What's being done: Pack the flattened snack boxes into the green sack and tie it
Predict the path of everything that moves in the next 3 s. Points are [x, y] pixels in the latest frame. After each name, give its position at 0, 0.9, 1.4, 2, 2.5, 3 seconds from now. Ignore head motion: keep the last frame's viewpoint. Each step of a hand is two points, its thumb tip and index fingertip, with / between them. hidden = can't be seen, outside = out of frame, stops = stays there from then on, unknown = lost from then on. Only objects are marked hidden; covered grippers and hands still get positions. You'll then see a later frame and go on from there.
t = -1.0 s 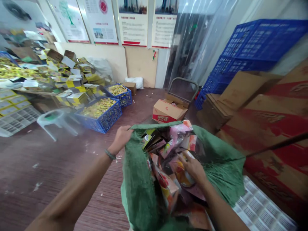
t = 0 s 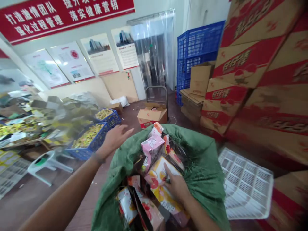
green woven sack: [161, 180] [161, 180] [163, 179] [157, 174] [163, 161] [161, 168]
bunch of flattened snack boxes: [156, 176] [155, 181] [150, 180] [156, 171] [155, 174] [155, 176]
left hand: [133, 131]/[129, 131] [157, 156]/[158, 158] [132, 149]/[130, 147] [109, 146]/[103, 157] [152, 154]/[147, 166] [138, 148]/[135, 158]
right hand: [162, 181]/[165, 164] [162, 190]/[165, 171] [152, 176]/[159, 161] [171, 145]/[177, 132] unknown

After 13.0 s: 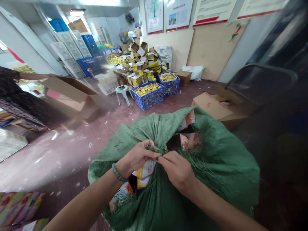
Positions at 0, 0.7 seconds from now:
green woven sack: [171, 170] [172, 160]
left hand: [161, 155]/[153, 147] [153, 142]/[155, 143]
right hand: [162, 160]/[157, 162] [157, 139]/[154, 143]

